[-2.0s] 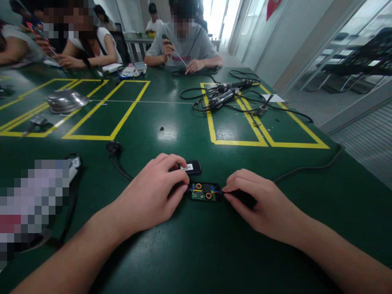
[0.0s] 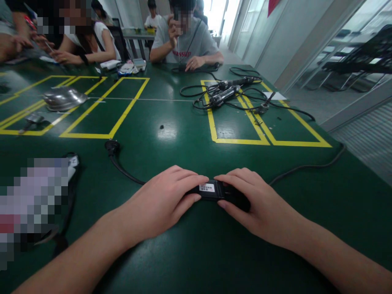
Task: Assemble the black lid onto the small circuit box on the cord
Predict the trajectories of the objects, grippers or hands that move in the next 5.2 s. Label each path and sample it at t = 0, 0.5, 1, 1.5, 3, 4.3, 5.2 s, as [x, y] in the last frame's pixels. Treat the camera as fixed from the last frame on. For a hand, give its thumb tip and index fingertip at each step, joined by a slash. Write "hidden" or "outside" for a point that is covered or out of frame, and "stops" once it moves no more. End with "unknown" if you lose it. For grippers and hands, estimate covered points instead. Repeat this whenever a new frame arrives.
black lid with white label: [206, 188] [199, 173] [190, 170] [190, 170] [190, 170] [190, 170] [209, 188]
left hand: [200, 195]/[210, 186] [191, 179]/[199, 169] [188, 192]/[186, 195] [187, 193]/[185, 195] [184, 189]/[187, 193] [185, 186]/[186, 194] [198, 195]/[215, 186]
right hand: [221, 199]/[212, 185] [223, 199]/[214, 180] [226, 194]/[224, 197] [226, 193]/[222, 195] [230, 191]/[225, 194] [227, 191]/[225, 199] [228, 204]/[218, 172]

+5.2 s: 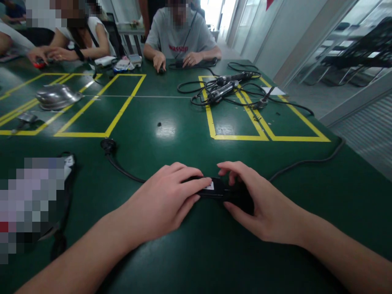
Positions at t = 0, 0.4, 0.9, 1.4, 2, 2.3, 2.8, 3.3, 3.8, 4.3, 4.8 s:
black lid with white label: [208, 185] [209, 186] [208, 184] [187, 163] [187, 164] [187, 164] [187, 164] [186, 165] [207, 186] stops
left hand: [197, 193]/[214, 183] [200, 194]/[216, 187] [200, 191]/[212, 183] [181, 170]/[185, 167] [189, 189]/[188, 192] [187, 189]/[188, 193] [187, 186]/[189, 192] [182, 169]/[188, 158] [200, 193]/[209, 186] stops
right hand: [227, 200]/[216, 169] [219, 197]/[210, 181] [220, 196]/[213, 177] [226, 190]/[222, 191] [225, 190]/[222, 192] [229, 189]/[224, 193] [227, 187]/[226, 195] [226, 188]/[226, 194] [220, 202]/[213, 175] [217, 196]/[211, 182] [217, 196]/[211, 182]

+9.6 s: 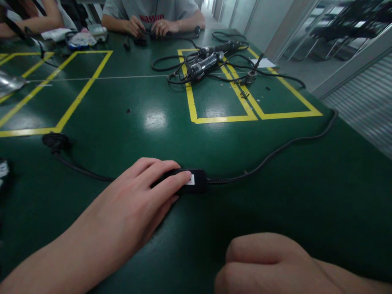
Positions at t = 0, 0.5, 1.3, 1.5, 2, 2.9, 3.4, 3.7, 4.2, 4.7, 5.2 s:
black lid with white label: [187, 179] [186, 179] [186, 178] [186, 176] [163, 152] [157, 154] [157, 154] [158, 154] [186, 182] [186, 181] [189, 184]
small black circuit box on a cord: [187, 189] [187, 189] [188, 187] [188, 185] [185, 182] [186, 183] [187, 182] [187, 181] [190, 190] stops
left hand: [173, 190]/[193, 177] [174, 191]/[192, 177] [175, 189]/[193, 164] [175, 187]/[194, 165] [155, 162]/[166, 147] [165, 185]/[167, 190] [162, 182]/[164, 191] [157, 161]/[164, 146] [182, 194]/[195, 172] [181, 193]/[196, 172] [186, 198]/[198, 180]

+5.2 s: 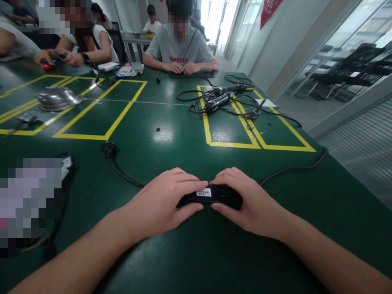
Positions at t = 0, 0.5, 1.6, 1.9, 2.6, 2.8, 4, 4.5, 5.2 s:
black lid with white label: [204, 193] [203, 192] [187, 169] [187, 169] [189, 169] [203, 186] [202, 183] [186, 169] [186, 169]
small black circuit box on a cord: [205, 200] [205, 199] [202, 194] [202, 195] [201, 194] [203, 199] [204, 198] [201, 195] [201, 192]
left hand: [200, 206]/[211, 191] [200, 200]/[209, 187] [187, 192]/[186, 196] [183, 192]/[185, 198] [182, 176]/[189, 163] [193, 193]/[203, 179] [191, 192]/[199, 179] [184, 188]/[184, 185] [183, 190]/[183, 196]
right hand: [211, 204]/[211, 193] [211, 201]/[208, 191] [219, 195]/[218, 198] [222, 194]/[222, 199] [218, 195]/[210, 180] [214, 202]/[212, 170] [214, 201]/[213, 182] [221, 196]/[220, 199] [224, 194]/[218, 196]

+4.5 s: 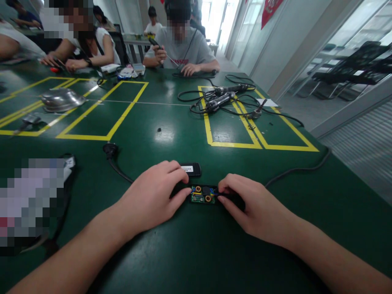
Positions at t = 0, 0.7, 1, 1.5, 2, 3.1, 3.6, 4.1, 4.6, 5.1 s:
black lid with white label: [187, 170] [187, 170] [187, 170] [187, 170] [204, 184] [204, 190] stops
left hand: [185, 187]/[185, 184] [184, 190]/[184, 195] [185, 190]/[186, 195] [180, 176]/[188, 168] [193, 189]/[204, 178] [194, 199]/[205, 181] [191, 200]/[202, 184] [192, 201]/[202, 183] stops
right hand: [222, 196]/[221, 199] [225, 194]/[220, 196] [225, 194]/[220, 197] [225, 193]/[217, 194] [225, 200]/[217, 178] [216, 202]/[209, 189] stops

